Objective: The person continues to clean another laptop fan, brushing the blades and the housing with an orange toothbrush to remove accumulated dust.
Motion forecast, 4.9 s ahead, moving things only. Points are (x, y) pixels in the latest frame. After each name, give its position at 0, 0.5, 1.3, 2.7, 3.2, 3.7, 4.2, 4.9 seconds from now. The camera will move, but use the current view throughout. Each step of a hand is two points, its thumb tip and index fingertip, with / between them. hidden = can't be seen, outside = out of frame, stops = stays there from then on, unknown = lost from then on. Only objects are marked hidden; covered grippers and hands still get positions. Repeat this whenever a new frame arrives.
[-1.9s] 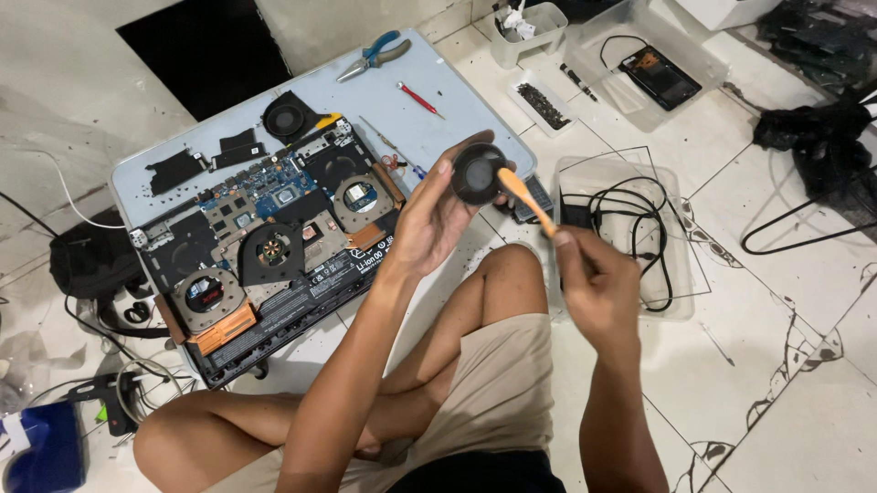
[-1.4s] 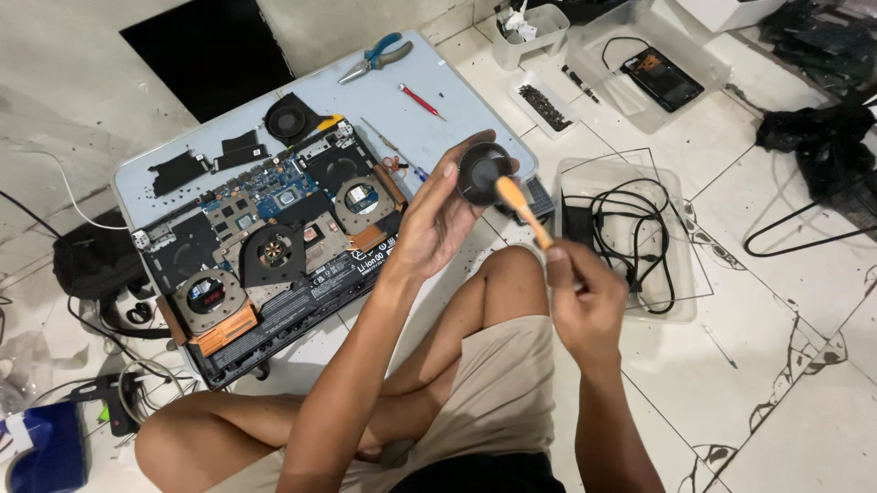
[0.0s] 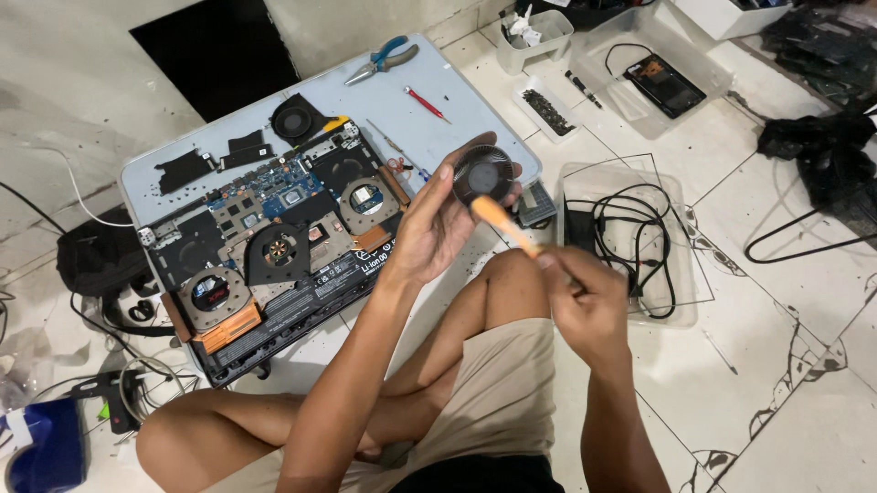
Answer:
round black fan impeller: (484, 177) (493, 189) (492, 193) (503, 210) (475, 196) (475, 203) (477, 205) (484, 214)
orange toothbrush: (528, 245) (528, 234) (582, 210) (565, 197) (549, 224) (541, 227) (562, 208) (540, 215)
left hand: (447, 172)/(483, 138) (465, 183)/(502, 147) (461, 188)/(500, 151) (463, 196)/(511, 163) (443, 170)/(490, 161) (449, 172)/(494, 178) (453, 177)/(501, 182) (473, 185)/(508, 188)
right hand: (543, 259)/(534, 257) (545, 244)/(532, 249) (599, 232)/(584, 221) (538, 219)/(526, 231) (562, 237)/(545, 239) (550, 238)/(542, 239) (572, 217)/(564, 214) (546, 224)/(545, 223)

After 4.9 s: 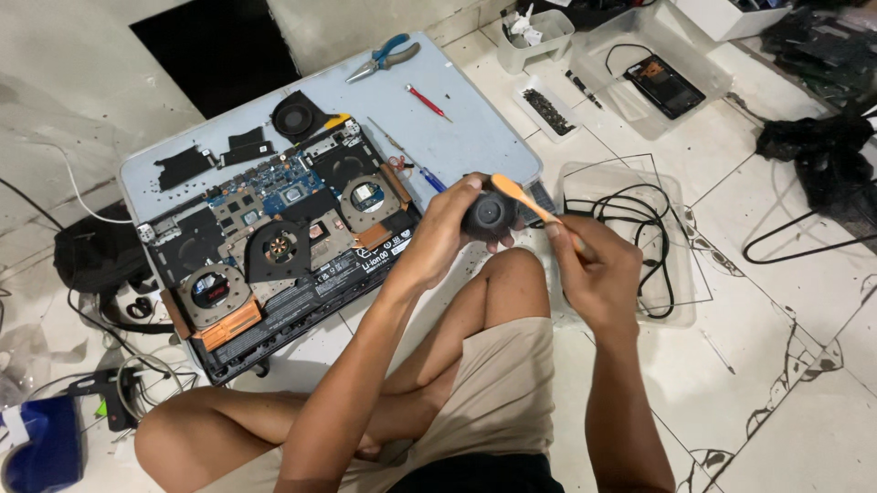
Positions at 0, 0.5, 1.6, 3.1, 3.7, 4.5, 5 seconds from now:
round black fan impeller: (488, 214) (481, 210) (491, 225) (475, 205) (473, 209) (470, 211) (477, 212)
orange toothbrush: (544, 215) (547, 221) (545, 208) (527, 223) (523, 216) (516, 229) (514, 226)
left hand: (478, 184)/(513, 188) (461, 177)/(506, 184) (479, 183)/(508, 208) (450, 171)/(497, 193) (448, 169)/(497, 187) (449, 171)/(503, 187) (459, 174)/(512, 190)
right hand: (550, 224)/(550, 222) (552, 231)/(548, 229) (546, 217)/(545, 216) (535, 233)/(529, 231) (533, 230)/(526, 225) (524, 240)/(516, 240) (525, 236)/(517, 234)

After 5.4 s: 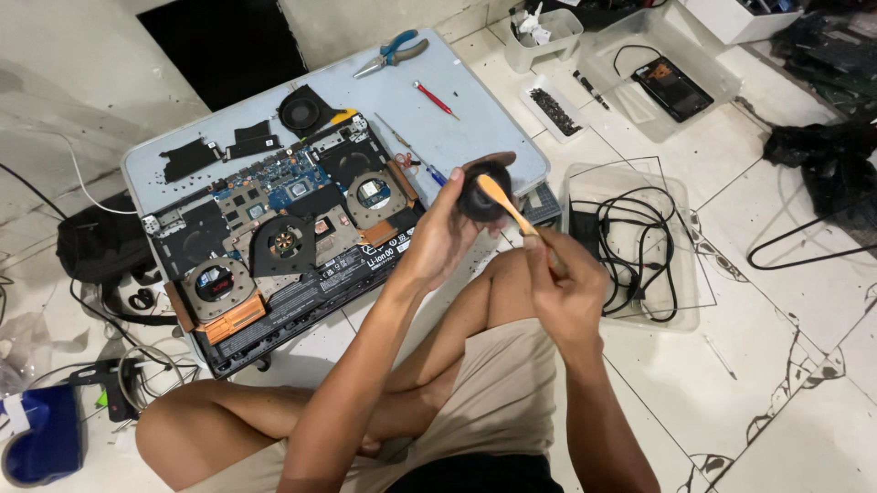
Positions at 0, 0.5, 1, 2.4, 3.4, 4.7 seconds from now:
round black fan impeller: (482, 190) (467, 173) (466, 175) (455, 162) (475, 180) (475, 175)
orange toothbrush: (526, 227) (526, 239) (537, 232) (512, 227) (555, 213) (547, 225)
left hand: (457, 169)/(501, 158) (430, 155)/(488, 149) (428, 161)/(478, 140) (427, 159)/(440, 128) (439, 175)/(478, 140) (440, 171)/(474, 134)
right hand: (533, 240)/(529, 235) (534, 247)/(525, 246) (548, 246)/(538, 245) (519, 241)/(513, 237) (561, 226)/(554, 221) (555, 238)/(543, 240)

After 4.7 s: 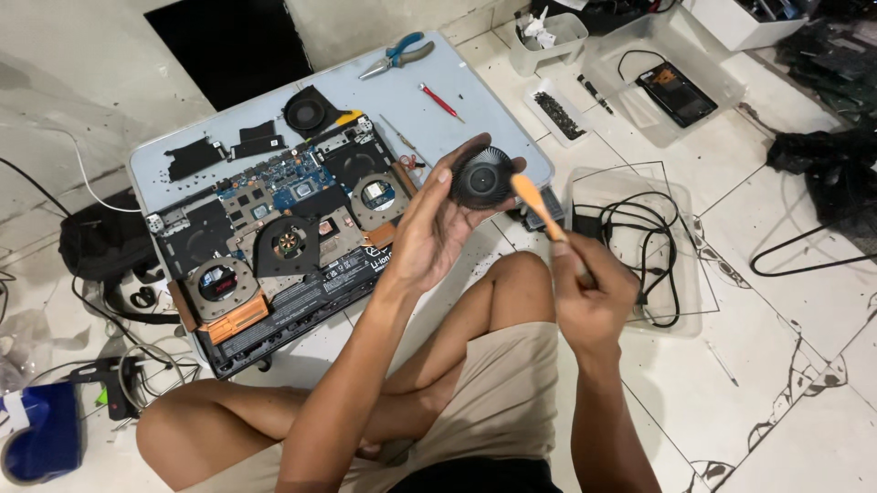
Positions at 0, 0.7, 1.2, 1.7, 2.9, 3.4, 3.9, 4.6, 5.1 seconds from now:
round black fan impeller: (482, 178) (475, 177) (475, 176) (479, 175) (508, 209) (492, 200) (487, 193) (485, 192) (480, 188)
orange toothbrush: (554, 229) (575, 224) (574, 227) (554, 227) (573, 219) (555, 223) (557, 221) (553, 221) (575, 216)
left hand: (448, 173)/(482, 137) (438, 178)/(477, 133) (437, 175)/(474, 133) (443, 176)/(474, 128) (476, 198)/(512, 158) (458, 184)/(507, 163) (451, 173)/(498, 154) (453, 170)/(497, 150) (448, 170)/(492, 149)
right hand: (562, 242)/(549, 244) (582, 244)/(568, 240) (580, 242)/(567, 236) (562, 239)/(556, 237) (546, 235)/(530, 236) (570, 234)/(563, 231) (568, 238)/(562, 235) (563, 234)/(559, 233) (589, 236)/(569, 233)

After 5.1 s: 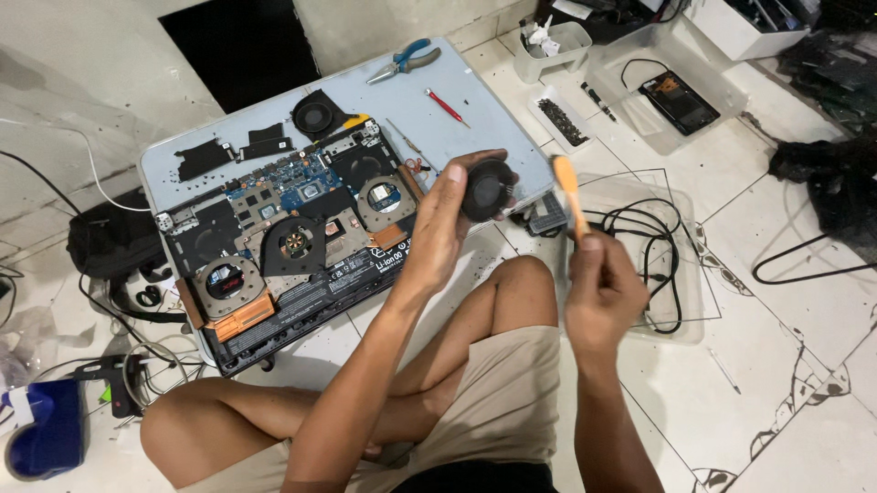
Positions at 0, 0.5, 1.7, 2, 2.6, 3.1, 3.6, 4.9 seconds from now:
round black fan impeller: (486, 190) (482, 189) (479, 182) (476, 180) (483, 174) (492, 170) (503, 173) (502, 193)
orange toothbrush: (578, 219) (541, 224) (536, 228) (536, 228) (526, 242) (532, 238) (548, 224) (551, 222)
left hand: (455, 172)/(498, 153) (450, 166)/(492, 149) (448, 162)/(486, 142) (446, 163)/(484, 141) (455, 155)/(491, 138) (465, 155)/(504, 134) (482, 160)/(507, 133) (473, 157)/(531, 167)
right hand: (593, 240)/(572, 237) (554, 241)/(544, 242) (554, 244)/(538, 247) (557, 244)/(535, 253) (548, 250)/(528, 270) (551, 247)/(532, 266) (564, 233)/(547, 274) (565, 237)/(557, 237)

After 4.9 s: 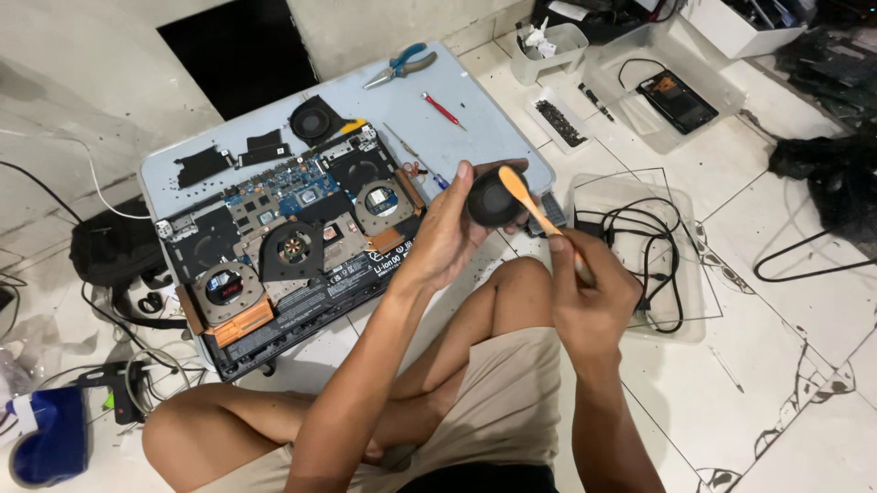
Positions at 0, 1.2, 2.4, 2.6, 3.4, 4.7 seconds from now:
round black fan impeller: (496, 196) (485, 193) (477, 192) (478, 180) (482, 179) (461, 210)
orange toothbrush: (545, 223) (574, 216) (606, 217) (549, 234) (515, 248) (548, 231)
left hand: (466, 160)/(525, 169) (453, 172)/(500, 152) (442, 163)/(493, 147) (442, 169)/(490, 136) (465, 192)/(478, 147) (438, 181)/(498, 175)
right hand: (560, 238)/(552, 238) (577, 230)/(581, 224) (619, 239)/(604, 237) (572, 252)/(542, 273) (533, 260)/(505, 288) (565, 251)/(541, 245)

